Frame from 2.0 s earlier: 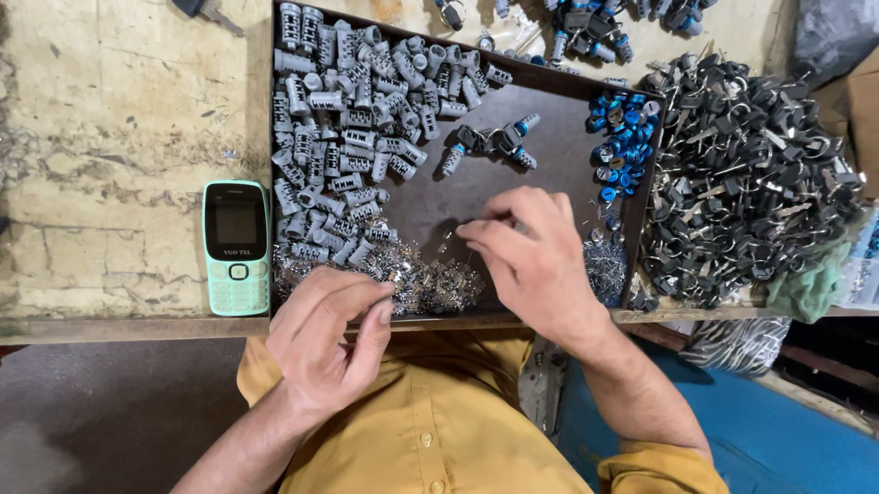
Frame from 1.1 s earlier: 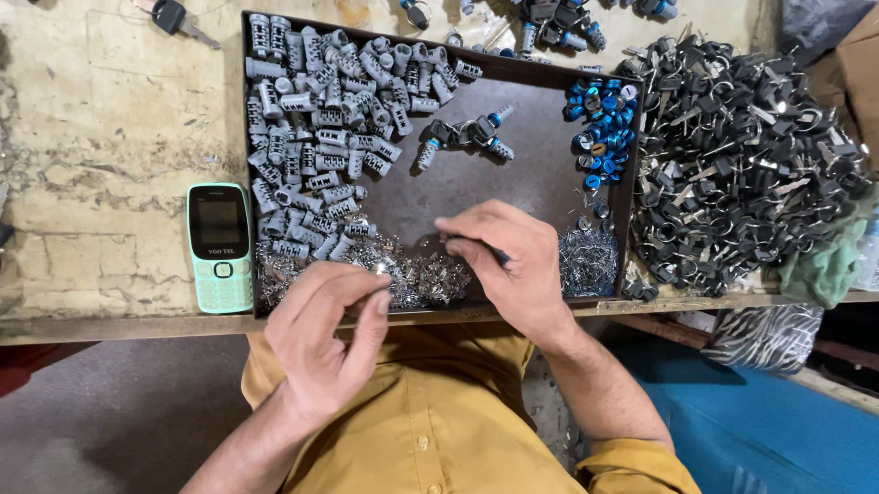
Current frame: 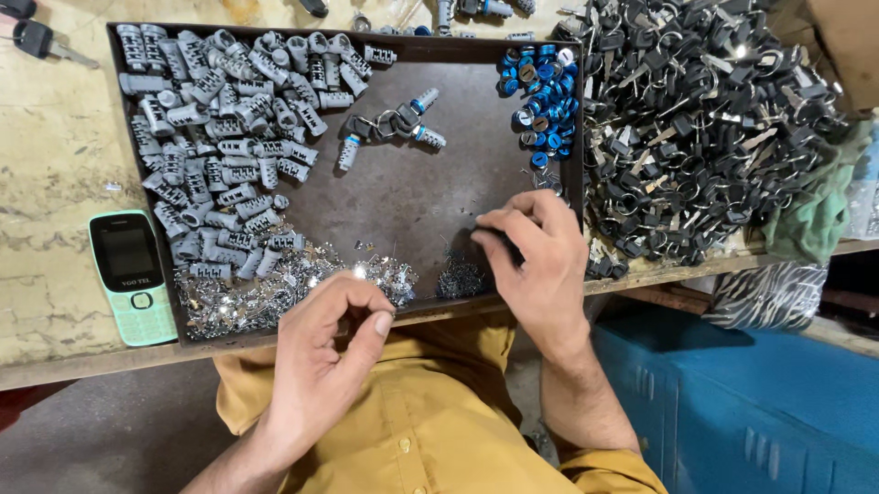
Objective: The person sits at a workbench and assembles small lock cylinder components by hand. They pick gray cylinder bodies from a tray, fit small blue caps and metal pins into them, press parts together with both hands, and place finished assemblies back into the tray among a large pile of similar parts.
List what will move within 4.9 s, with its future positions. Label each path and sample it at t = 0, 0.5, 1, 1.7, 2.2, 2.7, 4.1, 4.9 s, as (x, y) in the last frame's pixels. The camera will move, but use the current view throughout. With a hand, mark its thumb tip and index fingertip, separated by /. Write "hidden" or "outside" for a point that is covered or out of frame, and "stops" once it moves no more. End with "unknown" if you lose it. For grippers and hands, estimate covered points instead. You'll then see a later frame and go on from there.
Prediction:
tiny metal lock plate: (393, 313) hidden hidden hidden (419, 326) (419, 335) (430, 326) hidden
left hand: (385, 319)/(379, 319) (359, 319)/(352, 319) (363, 321)/(352, 323) (360, 324)/(347, 329) (410, 329)/(403, 332) (409, 337)/(404, 338) (424, 331)/(421, 331) (443, 335)/(437, 339)
right hand: (483, 234)/(489, 218) (458, 241)/(455, 226) (462, 244)/(462, 232) (456, 237)/(455, 228) (436, 320)/(434, 320) (427, 335)/(425, 328) (548, 268)/(552, 247) (545, 288)/(543, 289)

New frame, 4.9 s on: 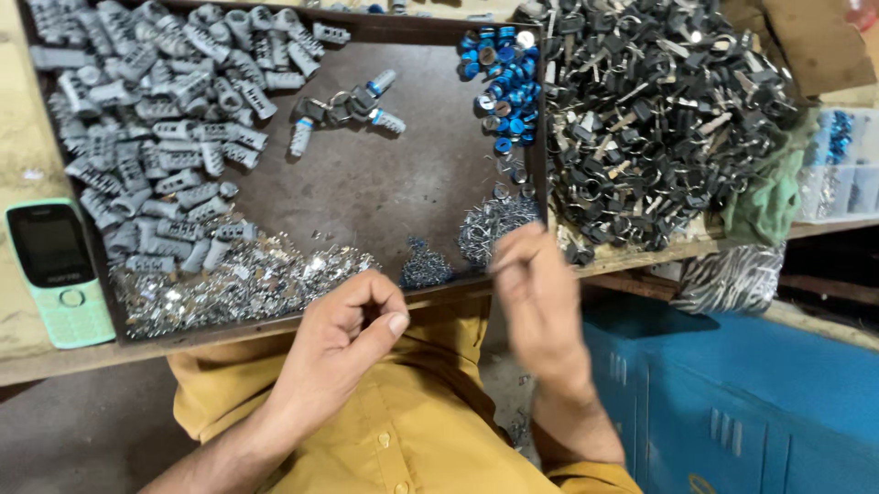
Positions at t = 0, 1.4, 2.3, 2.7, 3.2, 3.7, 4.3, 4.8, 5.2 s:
gray lock cylinder body: (240, 155) (240, 155) (329, 288) (361, 299) (369, 311) (366, 320) (375, 309) hidden hidden
tiny metal lock plate: hidden hidden (272, 320) (304, 318) (340, 317) hidden hidden hidden hidden
left hand: (403, 318)/(397, 322) (342, 309)/(338, 317) (256, 319)/(259, 321) (305, 316)/(301, 323) (329, 317)/(319, 323) (340, 331)/(317, 333) (340, 343)/(347, 314) (298, 304)/(296, 296) (311, 297)/(305, 288)
right hand: (505, 266)/(503, 267) (390, 252)/(401, 232) (305, 311)/(308, 293) (349, 303)/(336, 283) (352, 313)/(359, 293) (355, 311)/(354, 300) (351, 317)/(378, 305) (502, 192)/(495, 171) (511, 185)/(505, 171)

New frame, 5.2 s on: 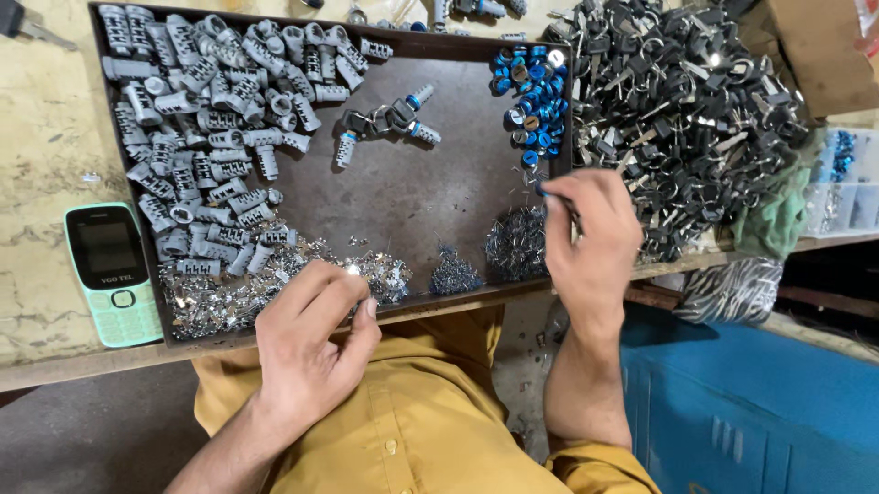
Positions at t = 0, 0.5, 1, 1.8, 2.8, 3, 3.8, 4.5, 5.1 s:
key bunch with blue-capped lock cylinders: (385, 121) (385, 121) (385, 121) (367, 126) (339, 213) (339, 213) (391, 199) (415, 404) (409, 378)
gray lock cylinder body: hidden hidden (405, 351) (346, 300) (336, 276) (319, 263) (313, 275) (357, 342) hidden
blue lock cap: (541, 189) (430, 305) (406, 359) (349, 299) (341, 276) (322, 262) (315, 273) (366, 345) (397, 358)
left hand: (367, 303)/(363, 294) (414, 334)/(405, 324) (413, 337)/(408, 277) (351, 308)/(340, 289) (336, 283)/(338, 270) (318, 269)/(319, 255) (313, 284)/(313, 267) (361, 346)/(363, 324) (379, 377)/(395, 346)
right hand: (553, 199)/(550, 186) (436, 320)/(433, 296) (406, 370)/(413, 316) (388, 144)/(377, 98) (408, 205)/(417, 176) (384, 216)/(385, 159) (410, 209)/(429, 183) (418, 355)/(409, 349) (411, 359)/(408, 289)

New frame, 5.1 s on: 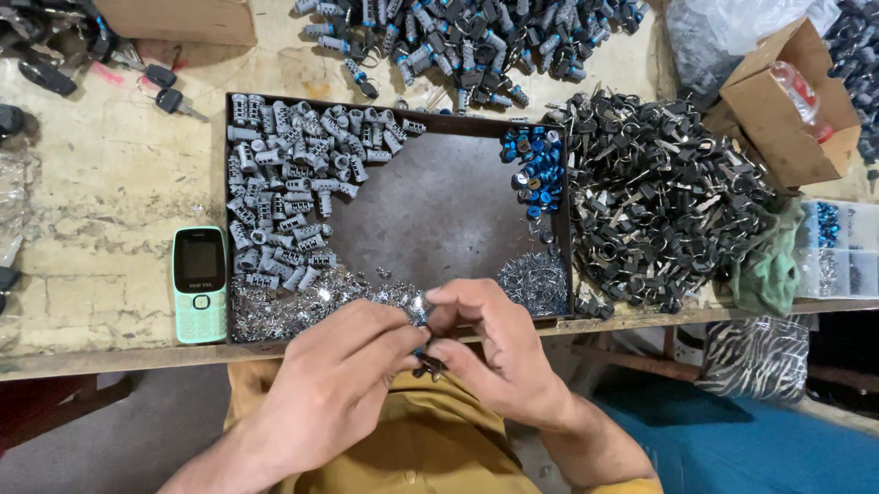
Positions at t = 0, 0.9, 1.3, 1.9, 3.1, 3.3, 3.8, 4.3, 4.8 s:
left hand: (403, 368)/(419, 336) (401, 374)/(391, 360) outside unknown
right hand: (430, 356)/(431, 294) (424, 232)/(429, 159) (368, 341)/(358, 311) (369, 309)/(369, 292) (388, 286)/(376, 276) (394, 289)/(373, 273) (401, 287)/(386, 276) (374, 302)/(362, 282) (390, 299)/(383, 282)

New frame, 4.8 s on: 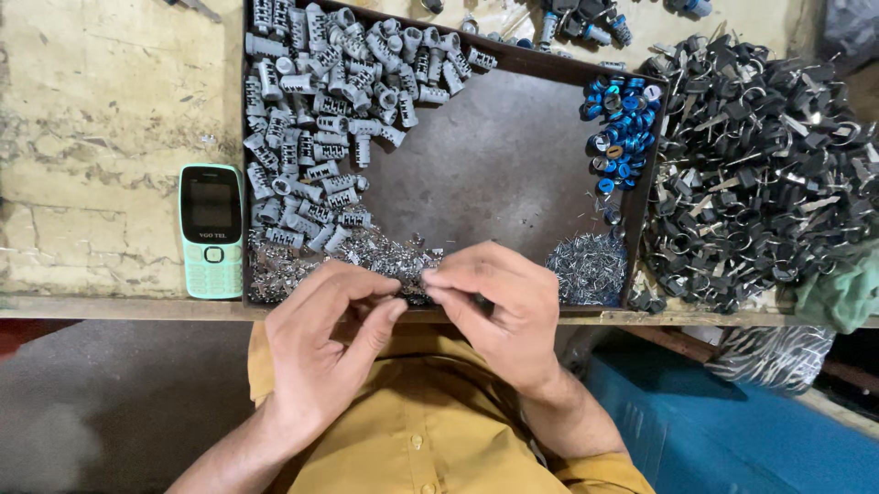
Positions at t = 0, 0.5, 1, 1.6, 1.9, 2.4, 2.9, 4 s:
tiny metal lock plate: (420, 281) (443, 320) (439, 314) hidden hidden hidden (482, 319) (472, 316)
left hand: (392, 305)/(384, 290) (431, 326)/(427, 321) (427, 315)/(421, 313) (427, 315)/(418, 314) (419, 316)/(409, 314) (434, 316)/(422, 317) (476, 316)/(468, 320) (468, 317)/(464, 319)
right hand: (430, 289)/(426, 273) (448, 327)/(464, 301) (537, 234)/(541, 219) (537, 230)/(542, 216) (518, 244)/(519, 231) (521, 247)/(525, 239) (489, 316)/(497, 311) (594, 285)/(604, 260)

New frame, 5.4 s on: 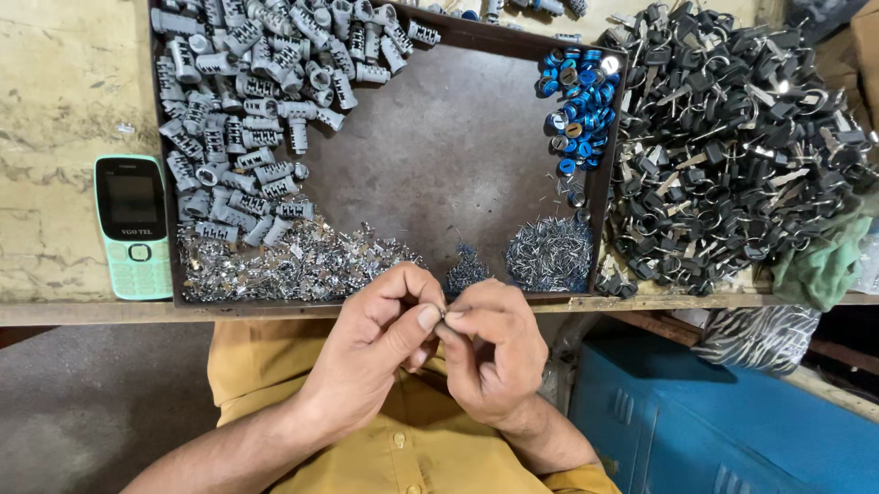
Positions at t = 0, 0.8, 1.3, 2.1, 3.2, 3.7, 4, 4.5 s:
gray lock cylinder body: hidden hidden (269, 155) (368, 291) (396, 319) (400, 325) (396, 332) (404, 311)
tiny metal lock plate: (442, 316) (343, 310) (314, 302) (351, 316) hidden hidden hidden hidden
left hand: (435, 312)/(434, 317) (341, 311)/(334, 315) (308, 306)/(300, 309) (342, 308)/(338, 316) (388, 327)/(364, 324) (384, 335)/(365, 330) (386, 340)/(363, 333) (401, 328)/(395, 318)
right hand: (444, 317)/(461, 314) (314, 206)/(286, 179) (290, 171)/(256, 139) (378, 299)/(383, 269) (402, 314)/(404, 301) (402, 319)/(405, 305) (403, 322)/(406, 313) (418, 311)/(428, 299)

